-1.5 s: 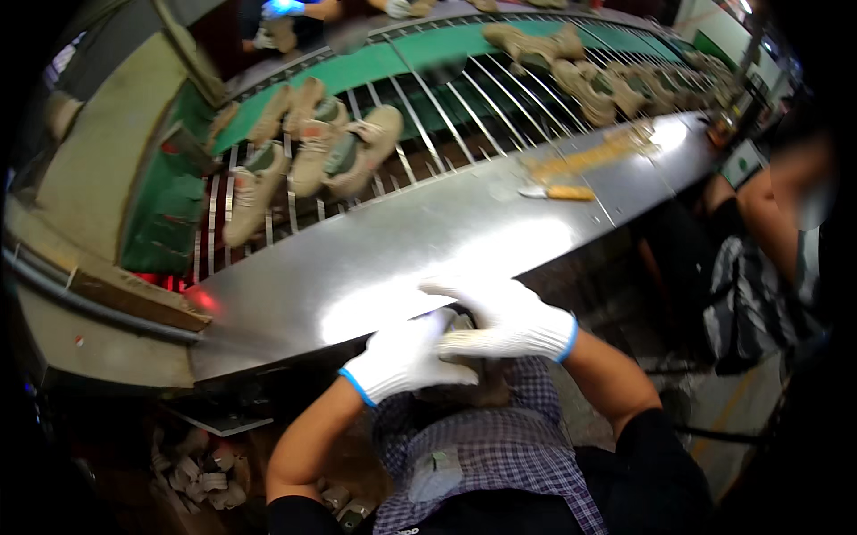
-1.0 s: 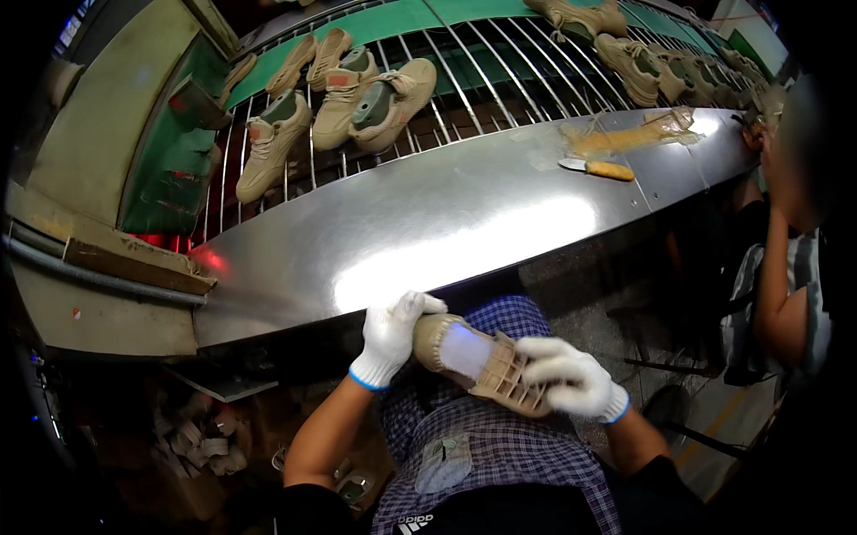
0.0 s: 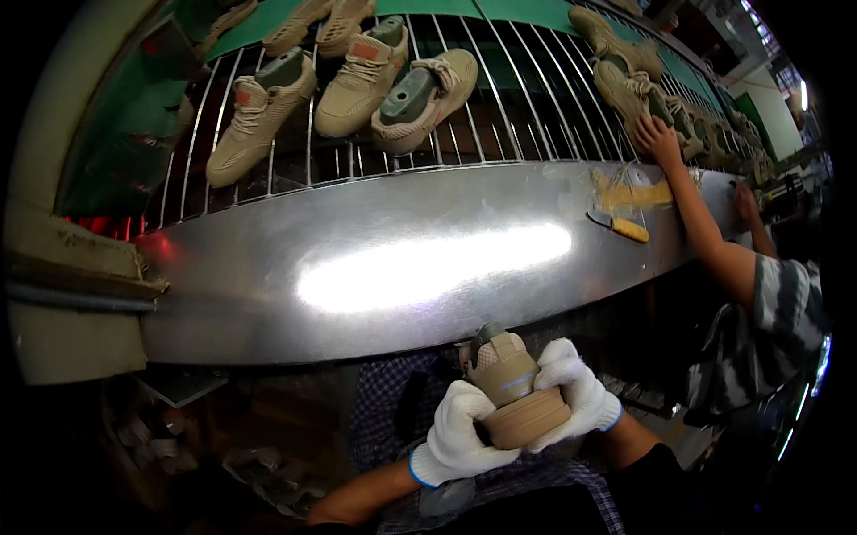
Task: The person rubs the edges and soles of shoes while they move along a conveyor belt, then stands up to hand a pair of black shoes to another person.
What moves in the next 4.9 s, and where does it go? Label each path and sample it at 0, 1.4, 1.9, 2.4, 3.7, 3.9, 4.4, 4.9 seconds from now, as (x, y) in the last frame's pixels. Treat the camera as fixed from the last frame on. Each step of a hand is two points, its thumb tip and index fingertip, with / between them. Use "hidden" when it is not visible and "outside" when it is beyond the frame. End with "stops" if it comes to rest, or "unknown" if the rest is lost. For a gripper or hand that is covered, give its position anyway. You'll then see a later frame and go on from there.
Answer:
beige sneaker with tan sole: (513, 391) (503, 469) (539, 419) (506, 287) (364, 261) (367, 266) (356, 251) (361, 240)
knife with yellow handle: (620, 226) (620, 226) (620, 226) (620, 226) (358, 297) (363, 306) (378, 341) (347, 324)
left hand: (518, 436)/(491, 409) (497, 413)/(506, 423) (520, 473)/(466, 382) (500, 341)/(450, 215) (368, 339)/(294, 257) (360, 334)/(294, 262) (345, 327)/(321, 277) (357, 320)/(301, 234)
right hand: (527, 452)/(537, 385) (519, 508)/(501, 431) (608, 460)/(605, 313) (531, 224)/(504, 214) (386, 306)/(408, 288) (380, 316)/(402, 298) (406, 349)/(424, 314) (365, 328)/(393, 303)

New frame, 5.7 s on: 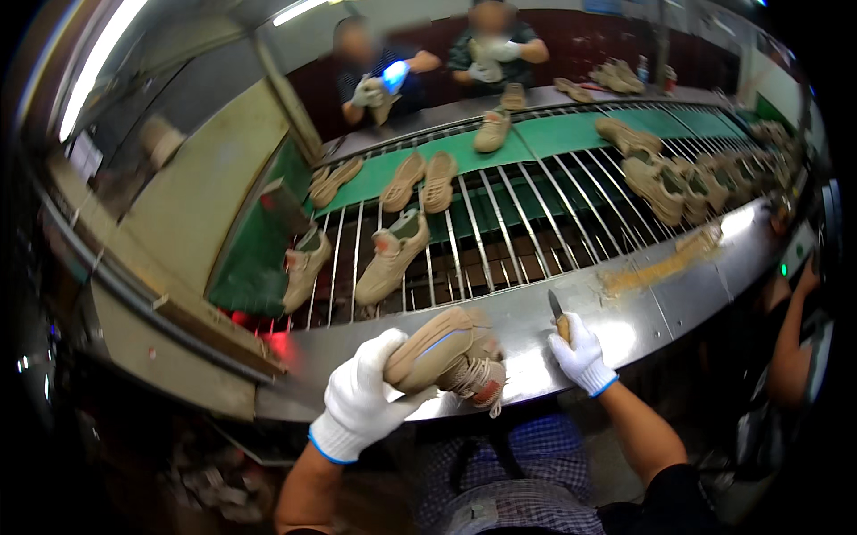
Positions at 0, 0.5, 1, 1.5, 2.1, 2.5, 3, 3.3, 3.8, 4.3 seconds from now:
beige sneaker with tan sole: (446, 354) (467, 360) (459, 369) (460, 365) (461, 469) (461, 466) (455, 473) (461, 466) (597, 206) (596, 214)
knife with yellow handle: (560, 318) (506, 365) (508, 353) (563, 313) (575, 316) stops
left hand: (432, 386)/(400, 329) (457, 376)/(436, 332) (486, 383)/(464, 348) (387, 359)/(374, 344) (444, 382)/(440, 388) (440, 384)/(440, 387) (413, 392)/(425, 397) (418, 384)/(428, 385) (380, 374)/(375, 365) (394, 389)/(386, 384)
right hand: (551, 335)/(557, 317) (511, 382)/(519, 358) (517, 367)/(531, 350) (556, 316)/(562, 299) (497, 472)/(502, 459) (475, 443)/(482, 436) (453, 438)/(457, 426) (480, 465)/(464, 439) (630, 205)/(614, 207) (483, 226)/(474, 192)

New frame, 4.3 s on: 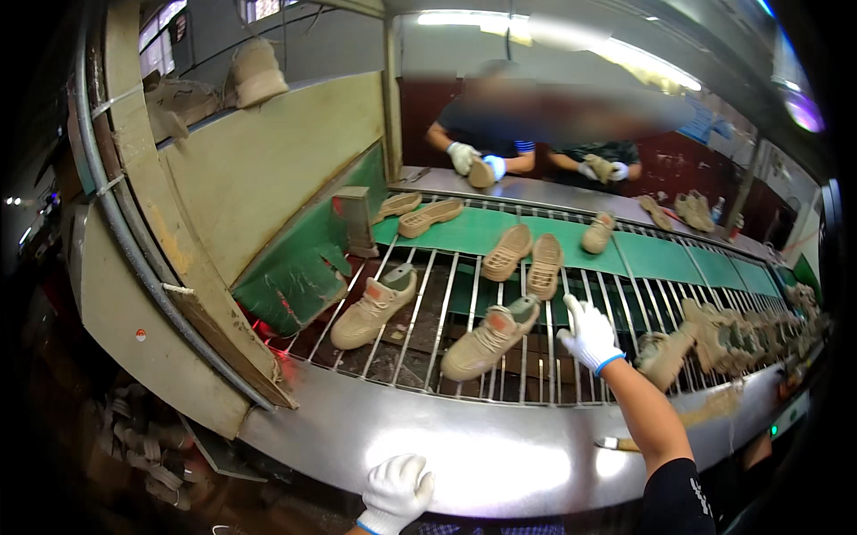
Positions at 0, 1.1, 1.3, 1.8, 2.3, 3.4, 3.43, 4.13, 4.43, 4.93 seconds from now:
tan rubber sole: (506, 251) (517, 245) (487, 328) (361, 438) (342, 430) stops
tan rubber sole: (544, 265) (543, 266) (553, 284) (461, 446) (500, 465) (500, 465) (500, 465) (500, 465) (500, 465) (536, 508)
beige laced shoe upper on green last: (489, 340) (489, 340) (489, 340) (489, 340) (498, 348) (586, 347) (598, 340) (568, 527) (564, 533) outside
left hand: (428, 472)/(421, 464) (417, 478)/(417, 468) (431, 479)/(400, 451) (374, 500)/(358, 497) (422, 454)/(414, 445) (448, 445)/(438, 440) (449, 442)/(438, 438) (478, 391)/(458, 388) (492, 392)/(478, 381) (548, 481)/(556, 454)
right hand: (565, 333)/(572, 296) (534, 261)/(531, 251) (524, 341)/(514, 327) (458, 503)/(466, 479) (515, 385)/(504, 355) (579, 356)/(581, 330) (594, 350)/(596, 322) (598, 521)/(574, 519) (592, 520)/(547, 523) (585, 517)/(539, 520)

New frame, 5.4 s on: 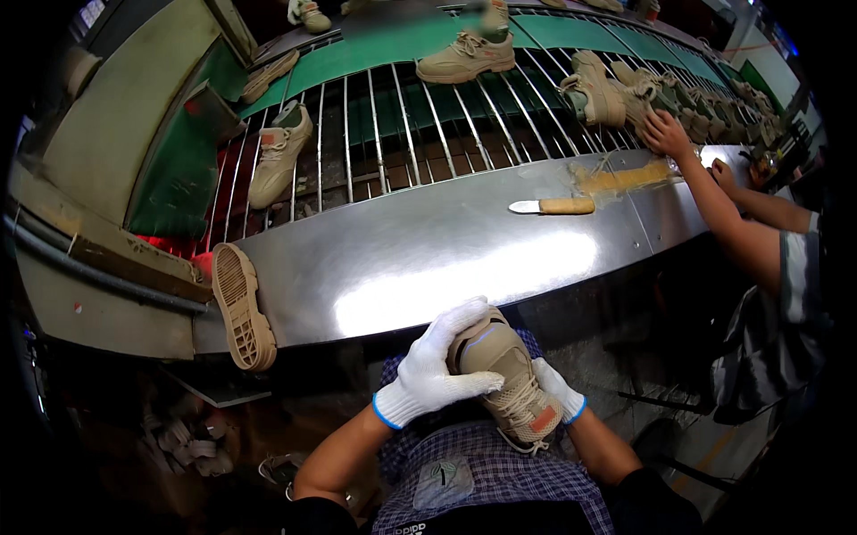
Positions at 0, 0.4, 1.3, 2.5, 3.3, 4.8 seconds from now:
tan rubber sole: (469, 341) (462, 345) (503, 340) (518, 354) (420, 359) (503, 378)
beige laced shoe upper on green last: (509, 381) (502, 380) (541, 364) (544, 374) (456, 383) (448, 379)
left hand: (494, 384)/(477, 304) (488, 383)/(474, 309) (509, 368)/(515, 292) (508, 379)/(523, 319) (439, 352)/(433, 291) (450, 341)/(444, 291)
right hand: (528, 357)/(495, 368) (520, 358)/(488, 373) (563, 345)/(519, 349) (577, 351)/(532, 344) (482, 333)/(446, 341) (482, 338)/(485, 299)

